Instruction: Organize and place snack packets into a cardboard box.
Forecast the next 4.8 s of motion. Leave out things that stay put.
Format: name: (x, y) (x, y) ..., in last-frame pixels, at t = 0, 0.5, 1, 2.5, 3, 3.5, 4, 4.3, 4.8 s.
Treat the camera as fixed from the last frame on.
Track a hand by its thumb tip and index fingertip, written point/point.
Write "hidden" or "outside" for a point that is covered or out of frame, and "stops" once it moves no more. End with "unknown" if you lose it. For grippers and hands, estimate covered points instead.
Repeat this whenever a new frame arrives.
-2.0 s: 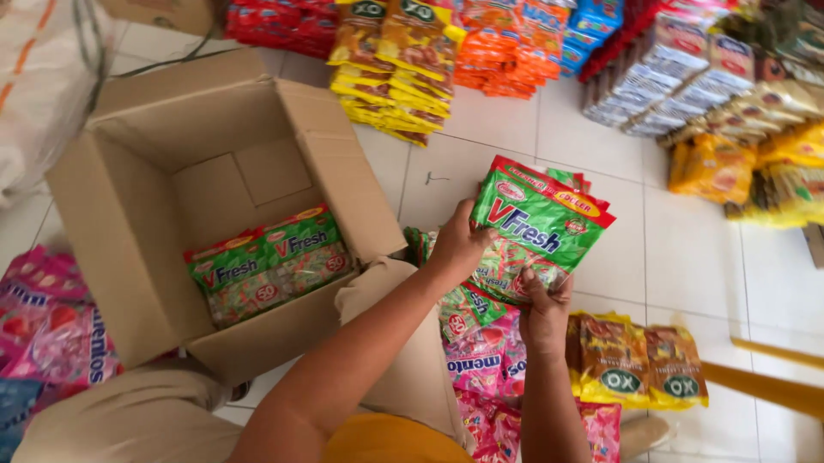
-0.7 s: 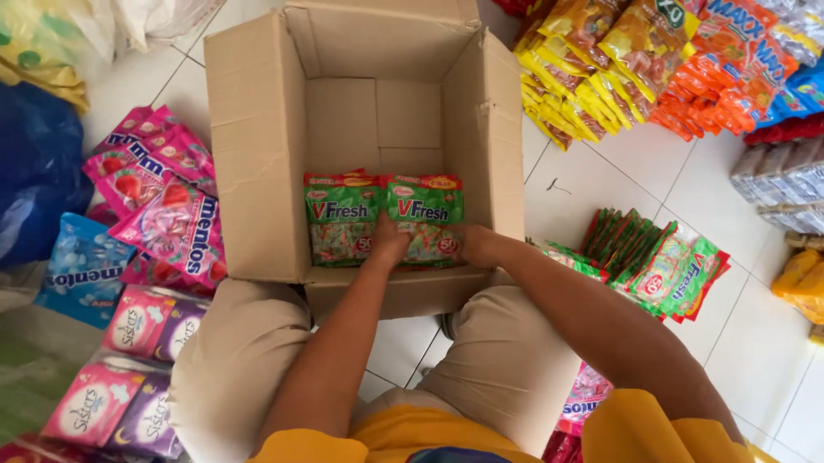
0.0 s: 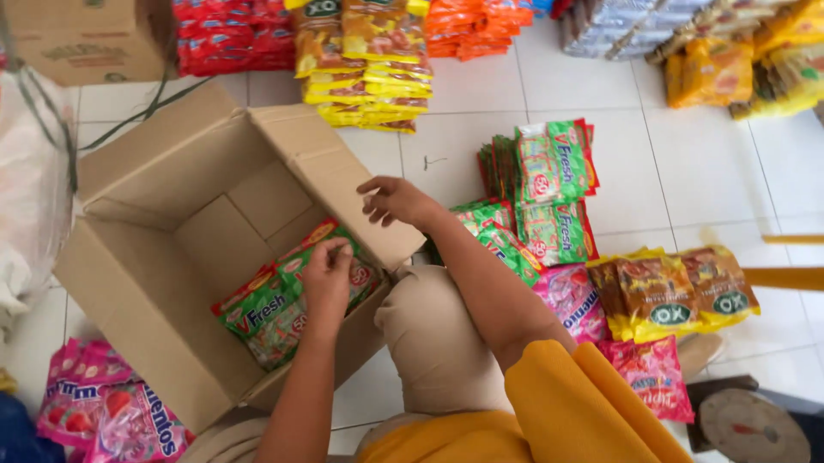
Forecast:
green VFresh gum packet: (506, 253) (532, 224) (528, 225) (517, 169) (494, 179) (533, 188) hidden hidden hidden
green VFresh gum packet: hidden hidden hidden hidden (554, 239) (555, 216) (560, 219) (552, 202) (320, 244)
left hand: (347, 249)/(343, 242) (538, 226)/(528, 211) (519, 214)/(510, 204) (499, 195)/(492, 183) (487, 197)/(477, 184) (547, 225)/(536, 199) (531, 208)/(504, 202) (522, 194)/(494, 195) (266, 258)/(250, 256)
right hand: (367, 200)/(359, 194) (485, 241)/(481, 233) (508, 255)/(512, 261) (483, 253)/(485, 252) (571, 267)/(564, 234) (558, 245)/(564, 231) (584, 229)/(581, 216) (564, 241)/(577, 212) (347, 282)/(326, 229)

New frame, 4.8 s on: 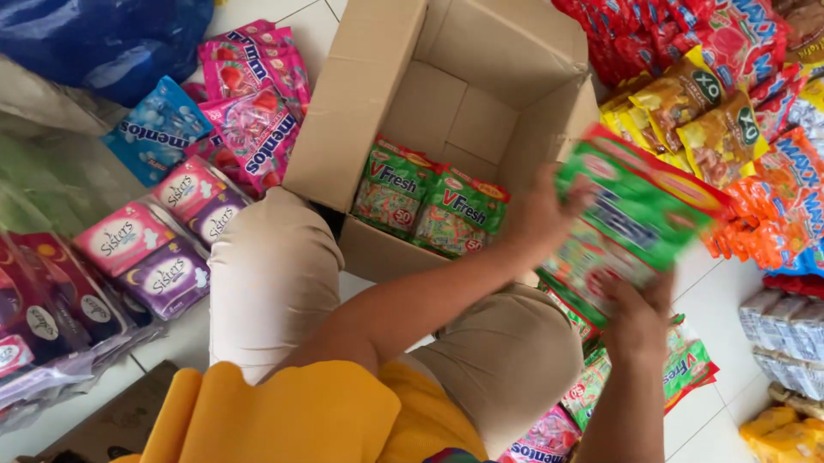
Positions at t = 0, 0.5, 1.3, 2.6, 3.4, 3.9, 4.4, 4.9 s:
green VFresh gum packet: (624, 234) (444, 173) (444, 174) (469, 230) stops
green VFresh gum packet: hidden hidden (569, 324) (569, 324) (561, 322) (541, 325) (538, 331) (588, 379)
left hand: (593, 194)/(560, 171) (428, 165)/(411, 148) (430, 185)/(425, 155) (646, 422)/(648, 412) (630, 358)/(622, 341) (635, 366)/(631, 345) (630, 369)/(628, 349) (665, 424)/(664, 403)
right hand: (605, 278)/(649, 235) (448, 213)/(471, 185) (436, 219)/(445, 201) (567, 371)/(567, 365) (540, 345)/(542, 347) (548, 366)/(554, 369) (572, 380)/(570, 383) (668, 445)/(653, 413)

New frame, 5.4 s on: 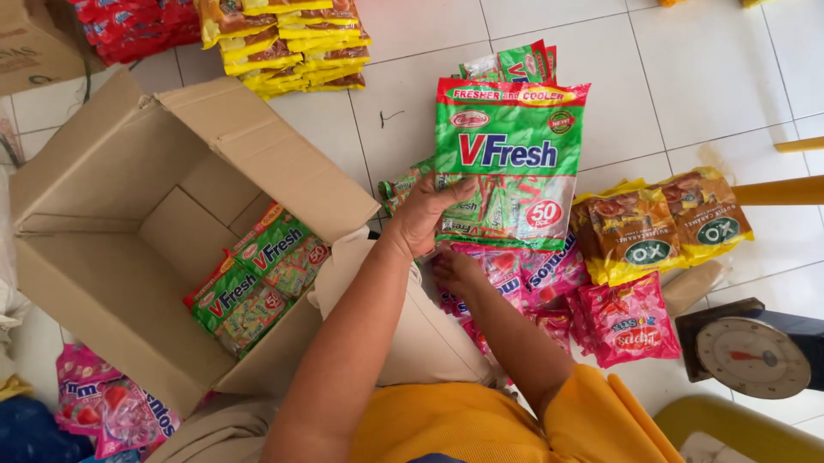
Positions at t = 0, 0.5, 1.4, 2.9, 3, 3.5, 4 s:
green VFresh gum packet: (507, 165) (489, 164) (450, 210) (235, 342) (233, 345) (232, 338) (229, 336)
green VFresh gum packet: hidden hidden (555, 215) (292, 280) (306, 269) (276, 280) (298, 268)
left hand: (471, 188)/(474, 169) (463, 186)/(463, 171) (418, 226)/(418, 203) (247, 329)/(225, 325) (246, 338)/(212, 337) (259, 317)/(257, 320) (251, 331)/(225, 327)
right hand: (441, 250)/(436, 256) (435, 241)/(428, 241) (583, 230)/(581, 204) (293, 272)/(280, 254) (314, 252)/(304, 236) (289, 263)/(281, 248) (289, 317)/(260, 301)

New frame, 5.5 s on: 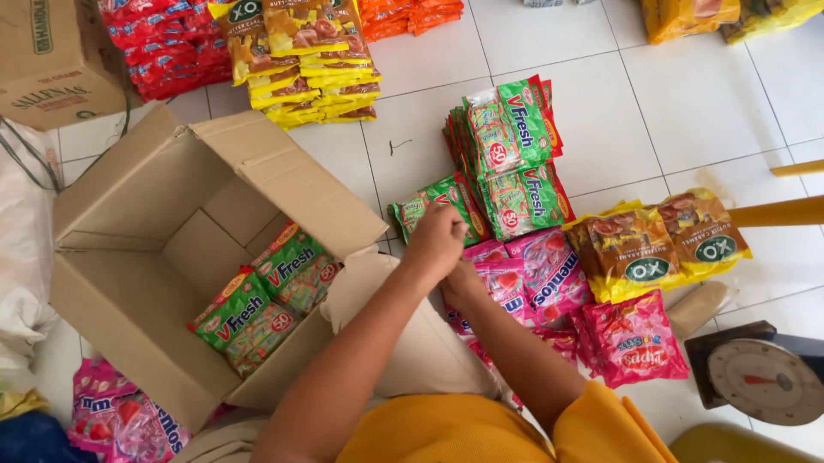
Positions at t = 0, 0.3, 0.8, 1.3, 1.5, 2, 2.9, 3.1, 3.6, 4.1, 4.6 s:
green VFresh gum packet: (440, 211) (440, 223) (452, 224) (470, 237) (499, 225) (505, 222) (513, 224) (522, 233) (518, 221) (421, 252) (342, 294)
green VFresh gum packet: hidden hidden hidden hidden hidden hidden hidden hidden (481, 297) (533, 268) (486, 265)
left hand: (462, 222)/(457, 223) (457, 224)/(452, 224) (460, 207)/(456, 209) (446, 205)/(412, 194) (475, 226)/(465, 211) (471, 229)/(480, 199) (479, 231)/(484, 202) (486, 241)/(493, 215) (482, 233)/(491, 210) (374, 279)/(382, 238) (282, 333)/(296, 297)
right hand: (436, 250)/(432, 242) (430, 254)/(427, 250) (437, 245)/(432, 245) (489, 270)/(475, 240) (536, 267)/(512, 235) (464, 256)/(447, 256) (468, 249)/(453, 235) (474, 254)/(458, 241) (503, 266)/(485, 252) (566, 287)/(542, 252) (529, 283)/(509, 240)

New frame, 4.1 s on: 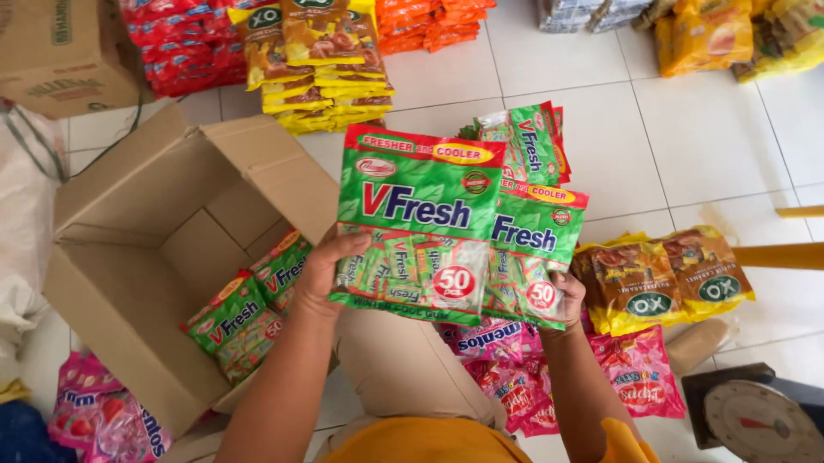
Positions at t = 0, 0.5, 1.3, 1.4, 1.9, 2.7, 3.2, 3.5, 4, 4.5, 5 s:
green VFresh gum packet: (417, 225) (355, 246) (254, 281) (265, 297) (282, 321) (271, 316) (256, 324) (243, 318) stops
green VFresh gum packet: (528, 255) (486, 243) (300, 237) (291, 261) (321, 280) (318, 273) (316, 281) (311, 274) stops
green VFresh gum packet: hidden hidden hidden hidden hidden (456, 230) (456, 230) (456, 230) (456, 230) (460, 229) (474, 241)
left hand: (367, 241)/(379, 204) (271, 286)/(289, 255) (188, 341)/(182, 316) (215, 342)/(197, 324) (239, 351)/(192, 336) (314, 334)/(306, 317) (315, 344)/(309, 329) (289, 291)/(283, 281) (490, 219)/(488, 213) (472, 223)/(471, 224) (462, 218)/(427, 192)
right hand: (559, 277)/(539, 242) (523, 268)/(507, 225) (318, 243)/(303, 238) (302, 261)/(288, 258) (337, 277)/(333, 254) (352, 300)/(323, 303) (330, 294)/(308, 292) (312, 264)/(297, 257) (457, 251)/(449, 248) (446, 250)/(439, 260) (500, 270)/(486, 244)

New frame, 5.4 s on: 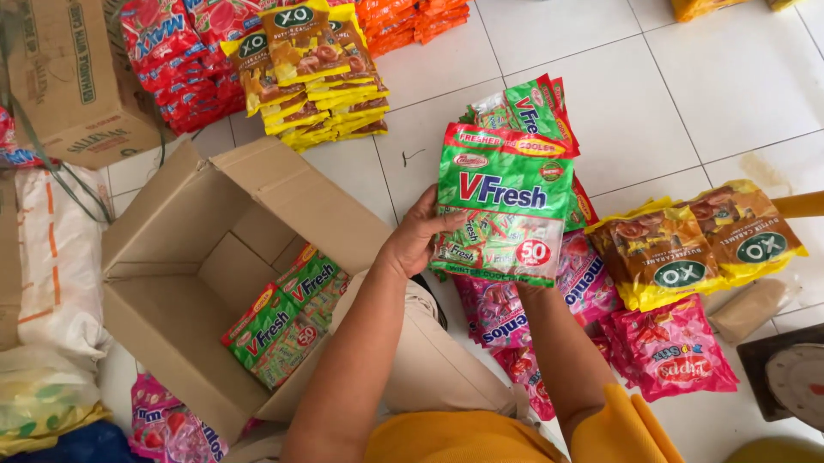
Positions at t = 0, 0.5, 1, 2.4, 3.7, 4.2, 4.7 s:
green VFresh gum packet: (503, 206) (509, 201) (515, 203) (400, 243) (284, 359) (271, 371) (283, 362)
green VFresh gum packet: hidden hidden hidden (537, 226) (303, 327) (326, 315) (340, 303)
left hand: (463, 218)/(463, 183) (464, 206)/(467, 178) (469, 210)/(474, 180) (359, 284)/(351, 233) (252, 385)/(238, 384) (266, 387)/(253, 375) (294, 384)/(292, 371)
right hand: (520, 225)/(493, 205) (445, 255)/(436, 261) (452, 251)/(439, 251) (556, 274)/(544, 229) (316, 337)/(308, 318) (351, 318)/(339, 281) (364, 336)/(352, 329)

